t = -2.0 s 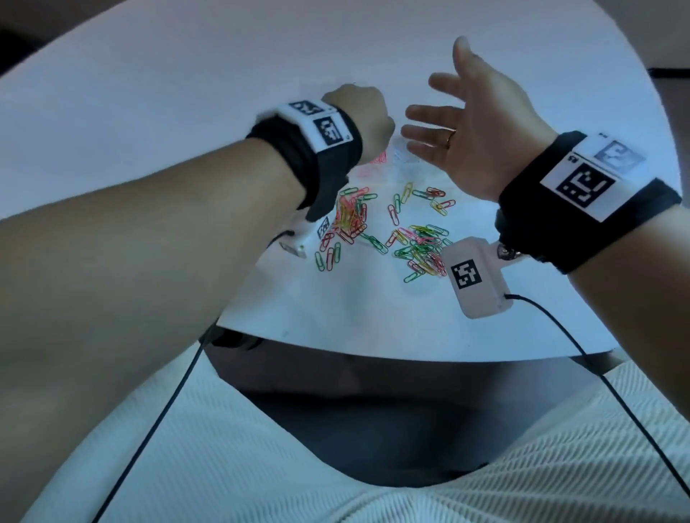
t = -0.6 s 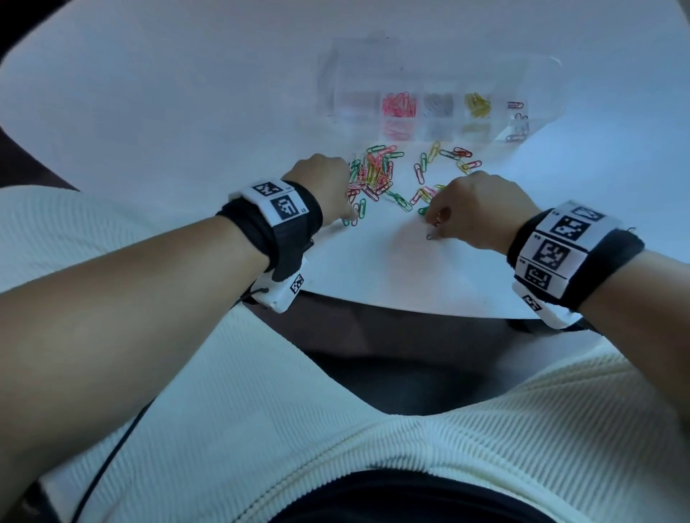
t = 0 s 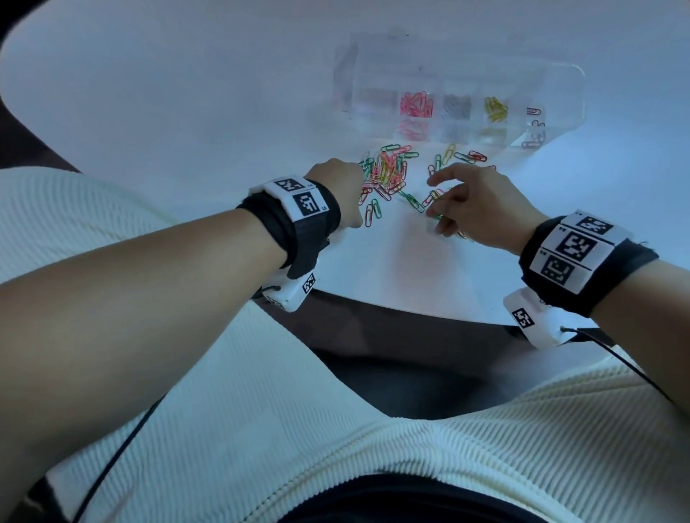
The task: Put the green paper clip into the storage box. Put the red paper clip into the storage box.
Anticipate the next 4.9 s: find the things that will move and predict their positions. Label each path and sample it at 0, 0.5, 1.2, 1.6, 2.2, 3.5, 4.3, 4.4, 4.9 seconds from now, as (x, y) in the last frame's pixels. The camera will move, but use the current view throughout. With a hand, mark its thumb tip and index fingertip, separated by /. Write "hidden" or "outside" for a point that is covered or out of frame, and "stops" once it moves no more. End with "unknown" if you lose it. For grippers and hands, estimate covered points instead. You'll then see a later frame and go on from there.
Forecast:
green paper clip: (376, 208) (376, 208) (377, 206) hidden hidden hidden (366, 113) stops
green paper clip: (413, 202) (415, 196) (419, 189) (435, 159) (426, 139) (393, 112) stops
left hand: (356, 216)/(351, 206) (362, 162)/(383, 179) (378, 208)/(389, 198) (376, 204)/(379, 205) (392, 113)/(378, 136) (351, 132)/(377, 128) (373, 223)/(387, 219) (367, 222)/(383, 226) (360, 220)/(384, 224)
right hand: (446, 203)/(431, 195) (407, 188)/(425, 191) (424, 194)/(428, 200) (437, 169)/(445, 184) (425, 125)/(435, 138) (440, 60)/(423, 63) (441, 195)/(429, 192) (438, 195)/(426, 187) (438, 199)/(436, 200)

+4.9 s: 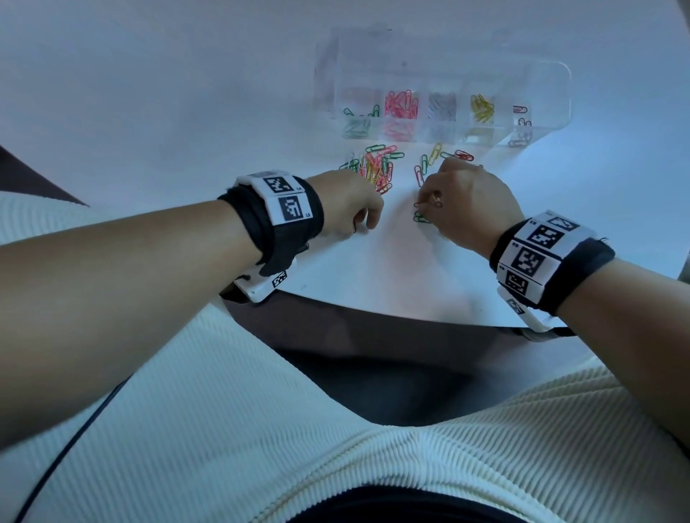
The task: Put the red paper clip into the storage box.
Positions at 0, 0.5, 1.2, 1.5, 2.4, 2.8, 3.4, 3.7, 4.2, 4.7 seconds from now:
red paper clip: (418, 175) (418, 175) (406, 201) (400, 205) hidden hidden hidden hidden hidden hidden
left hand: (345, 224)/(369, 226) (358, 220)/(367, 225) (348, 164)/(346, 176) (363, 200)/(352, 185) (361, 188)/(357, 194) unknown
right hand: (424, 201)/(422, 201) (457, 166)/(444, 167) (406, 191)/(412, 188) (400, 206)/(406, 204) (414, 201)/(419, 196) (386, 206)/(371, 201) (390, 219)/(397, 220) (395, 223)/(417, 235) (549, 116)/(581, 95) (590, 6)/(553, 52)

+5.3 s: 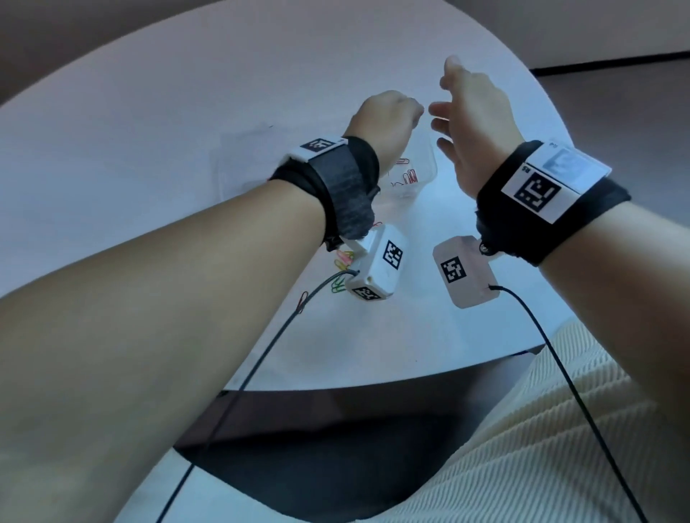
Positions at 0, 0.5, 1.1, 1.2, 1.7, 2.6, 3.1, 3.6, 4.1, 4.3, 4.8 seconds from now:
red paper clip: hidden hidden hidden hidden hidden hidden (289, 270) (289, 270) (296, 289) (296, 291) hidden
left hand: (413, 113)/(420, 124) (278, 266)/(295, 269) (301, 307)/(296, 292) (309, 305)/(300, 291) (310, 305)/(303, 297) (290, 309)/(297, 304) (255, 242)/(267, 256) (285, 273)/(296, 254) (295, 286)/(305, 280) (291, 289)/(294, 287) (299, 248)/(282, 255)
right hand: (450, 61)/(437, 81) (361, 201)/(359, 212) (371, 295)/(384, 279) (371, 301)/(389, 281) (376, 300)/(386, 286) (385, 256)/(369, 268) (350, 300)/(365, 290) (358, 300)/(369, 296) (355, 285)/(364, 286) (353, 283)/(365, 286) (368, 254)/(371, 250)

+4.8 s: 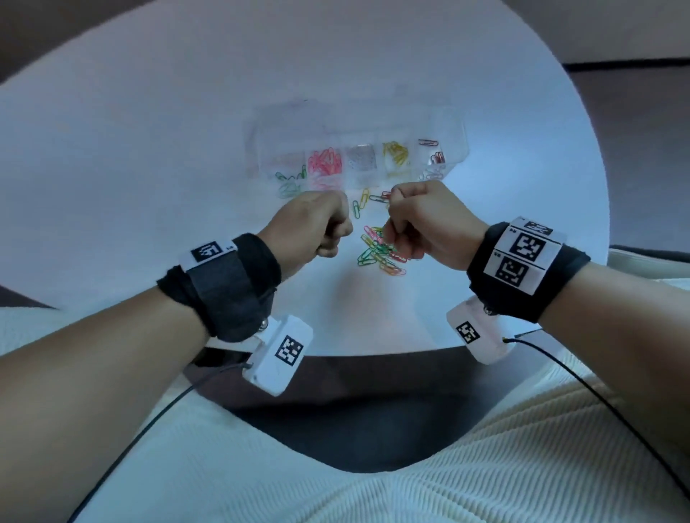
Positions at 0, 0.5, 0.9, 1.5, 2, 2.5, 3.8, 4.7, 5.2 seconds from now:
left hand: (342, 215)/(328, 220) (354, 153)/(341, 152) (435, 109)/(428, 114) (442, 110)/(451, 116) (369, 213)/(379, 214) (381, 259)/(381, 252) (287, 252)/(290, 249) (285, 240)/(281, 238) (263, 212)/(275, 210)
right hand: (403, 226)/(409, 221) (459, 120)/(478, 121) (477, 57)/(459, 96) (478, 77)/(463, 87) (409, 195)/(404, 194) (401, 256)/(402, 254) (388, 250)/(383, 243) (319, 219)/(329, 210) (339, 211)/(343, 212)

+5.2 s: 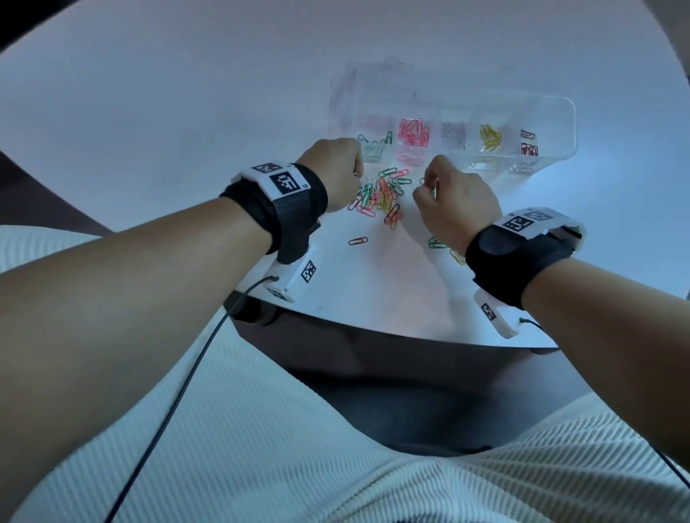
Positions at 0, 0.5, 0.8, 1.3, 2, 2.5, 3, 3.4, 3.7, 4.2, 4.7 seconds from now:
left hand: (346, 173)/(358, 174) (358, 196)/(356, 198) (354, 208)/(337, 208) (360, 187)/(347, 202) (367, 243)/(354, 228) (365, 252)/(355, 249) (367, 260)/(356, 255) (367, 267)/(357, 263) (397, 246)/(382, 257) (492, 155)/(530, 170) (549, 98)/(565, 89)
right hand: (424, 187)/(427, 188) (420, 215)/(436, 224) (399, 227)/(417, 238) (385, 225)/(380, 221) (388, 265)/(396, 263) (466, 244)/(477, 243) (517, 247)/(481, 229) (514, 236)/(486, 230) (530, 210)/(517, 215) (581, 145)/(556, 139) (570, 146)/(560, 103)

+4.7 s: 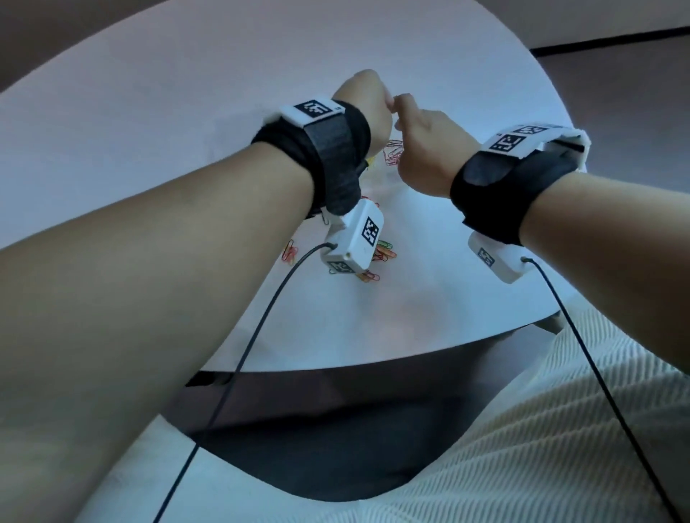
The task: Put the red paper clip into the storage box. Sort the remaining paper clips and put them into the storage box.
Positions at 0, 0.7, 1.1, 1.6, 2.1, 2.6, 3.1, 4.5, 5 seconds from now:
red paper clip: (358, 198) (358, 198) (358, 198) hidden hidden hidden (342, 213) hidden hidden
left hand: (374, 116)/(391, 103) (350, 150)/(367, 140) (333, 206)/(343, 202) (353, 205)/(350, 194) (357, 202)/(353, 202) (353, 203)/(357, 195) (340, 215)/(339, 198) (379, 135)/(387, 114) (307, 258)/(322, 254)
right hand: (414, 151)/(397, 114) (413, 194)/(394, 203) (396, 218)/(375, 222) (398, 212)/(400, 215) (401, 214)/(399, 215) (402, 213)/(399, 215) (410, 213)/(401, 215) (429, 140)/(430, 131) (384, 244)/(379, 242)

